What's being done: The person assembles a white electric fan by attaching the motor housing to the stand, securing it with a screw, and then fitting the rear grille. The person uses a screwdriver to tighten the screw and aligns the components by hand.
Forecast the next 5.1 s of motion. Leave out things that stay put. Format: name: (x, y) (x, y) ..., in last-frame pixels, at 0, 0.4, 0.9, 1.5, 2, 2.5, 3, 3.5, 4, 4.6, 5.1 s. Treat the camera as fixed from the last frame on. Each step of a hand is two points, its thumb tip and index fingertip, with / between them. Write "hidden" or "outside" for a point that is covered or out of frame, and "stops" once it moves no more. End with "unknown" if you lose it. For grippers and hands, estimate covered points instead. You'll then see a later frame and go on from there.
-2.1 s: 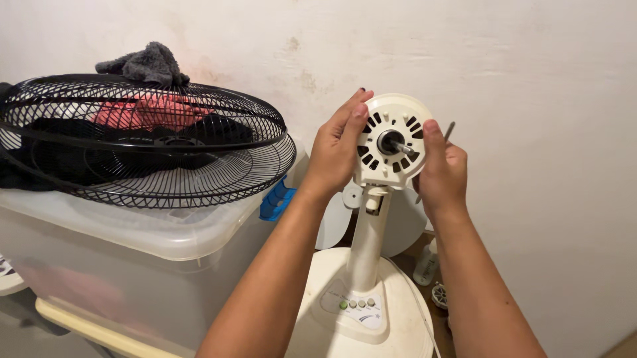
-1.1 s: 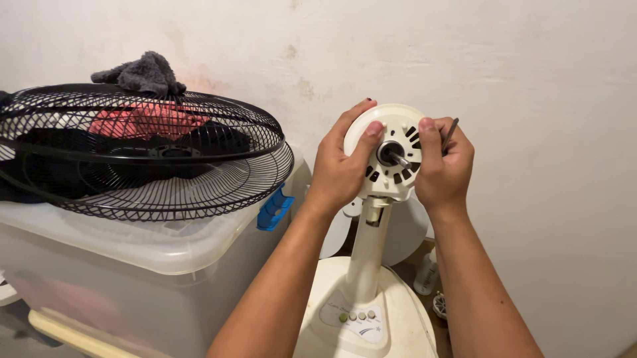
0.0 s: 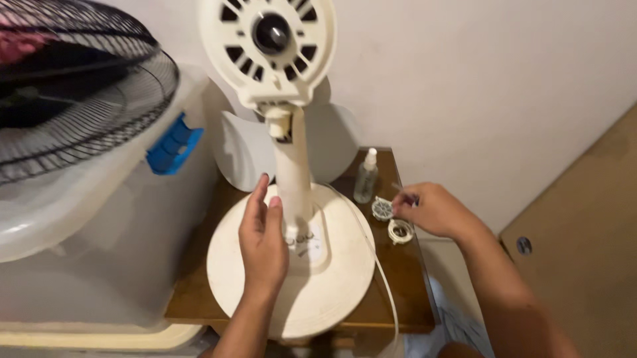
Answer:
black-handled screwdriver: (410, 197) (410, 216) (415, 209) (388, 214) (347, 243) (355, 248) (349, 241) (341, 139) (331, 96) (313, 34) outside
small metal screw: hidden hidden hidden (353, 228) (316, 209) (322, 216) (329, 213) (319, 96) (315, 72) (287, 1) outside
white fan motor housing: (269, 35) (269, 35) (269, 35) (269, 35) (269, 35) (269, 35) (269, 35) (269, 35) (269, 35) (269, 35) (284, 10)
left hand: (275, 200)/(267, 177) (288, 212)/(272, 189) (288, 214)/(272, 193) (354, 232)/(361, 233) (305, 212)/(327, 211) (309, 216)/(333, 211) (323, 219)/(342, 214) (308, 100)/(335, 109) (290, 71)/(298, 74) outside outside
right hand: (398, 211)/(398, 210) (399, 227)/(399, 228) (398, 216)/(399, 218) (360, 224)/(354, 226) (345, 248)/(335, 257) (338, 244)/(326, 247) (344, 248)/(343, 215) (331, 152)/(326, 106) (324, 101)/(326, 77) (297, 6)/(296, 19) outside

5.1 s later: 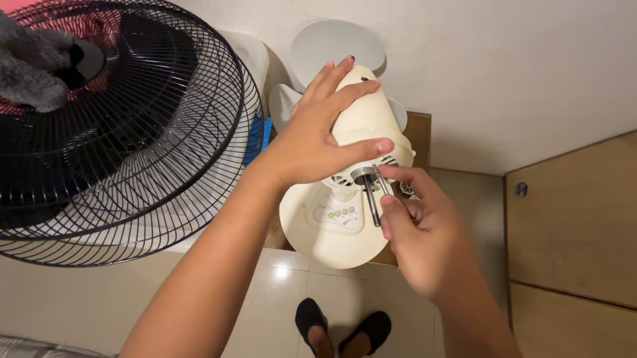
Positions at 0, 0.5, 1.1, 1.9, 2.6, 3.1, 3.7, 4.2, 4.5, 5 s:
black-handled screwdriver: (391, 202) (374, 200) (368, 197) (364, 189) (357, 200) (353, 208) (354, 230) (340, 235) (352, 241) (365, 238)
white fan motor housing: (366, 129) (364, 134) (361, 143) (363, 146) (341, 142) stops
left hand: (386, 151)/(376, 86) (371, 130)/(369, 85) (371, 142)/(371, 96) (372, 145)/(372, 101) (343, 187)/(355, 200) (345, 183)/(353, 195) (344, 191)/(362, 201) (344, 195)/(355, 205) (347, 210)/(365, 220) (355, 205)/(374, 222)
right hand: (387, 200)/(379, 180) (372, 199)/(370, 175) (361, 199)/(368, 176) (361, 191)/(361, 211) (348, 193)/(371, 197) (343, 207)/(373, 204) (357, 263)/(355, 280) (336, 274)/(344, 278) (352, 267)/(346, 281) (366, 274)/(353, 288)

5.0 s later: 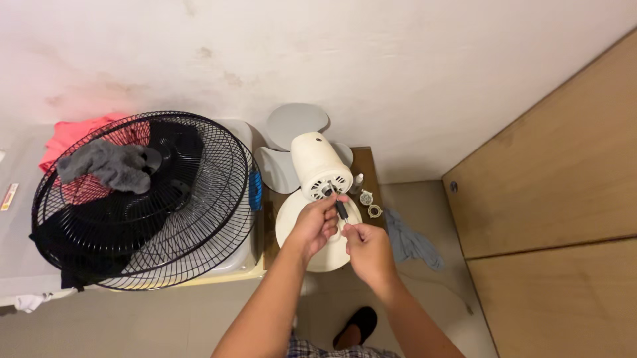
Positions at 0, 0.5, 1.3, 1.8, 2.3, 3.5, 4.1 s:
left hand: (333, 196)/(344, 202) (335, 194)/(342, 200) (337, 199)/(346, 206) (320, 191)/(321, 210) (324, 143)/(304, 125) (323, 147)/(304, 131) (323, 147)/(304, 131)
right hand: (346, 226)/(342, 237) (344, 222)/(347, 226) (346, 215)/(338, 225) (339, 211)/(350, 215) (335, 211)/(343, 219) (331, 205)/(341, 206) (333, 199)/(334, 205)

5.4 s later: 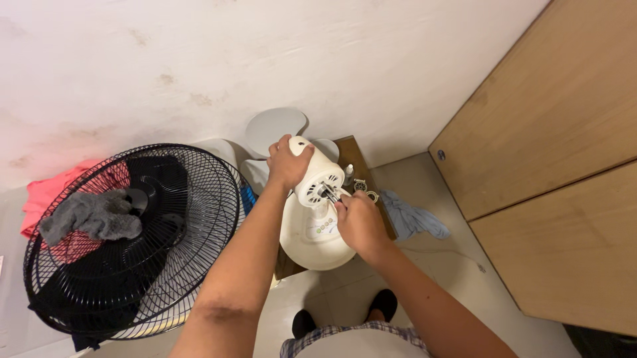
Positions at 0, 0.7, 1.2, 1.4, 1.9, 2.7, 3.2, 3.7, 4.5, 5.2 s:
left hand: (311, 148)/(287, 136) (312, 150)/(288, 137) (315, 205)/(287, 142) (313, 201)/(291, 140) (320, 200)/(287, 139) (319, 193)/(301, 143) stops
right hand: (337, 205)/(339, 202) (337, 205)/(343, 205) (343, 209)/(348, 203) (342, 205)/(347, 201) (340, 211)/(344, 202) (342, 205)/(344, 198) (338, 201)/(337, 201) (349, 214)/(341, 188) (336, 204)/(341, 195) (334, 193)/(335, 197)

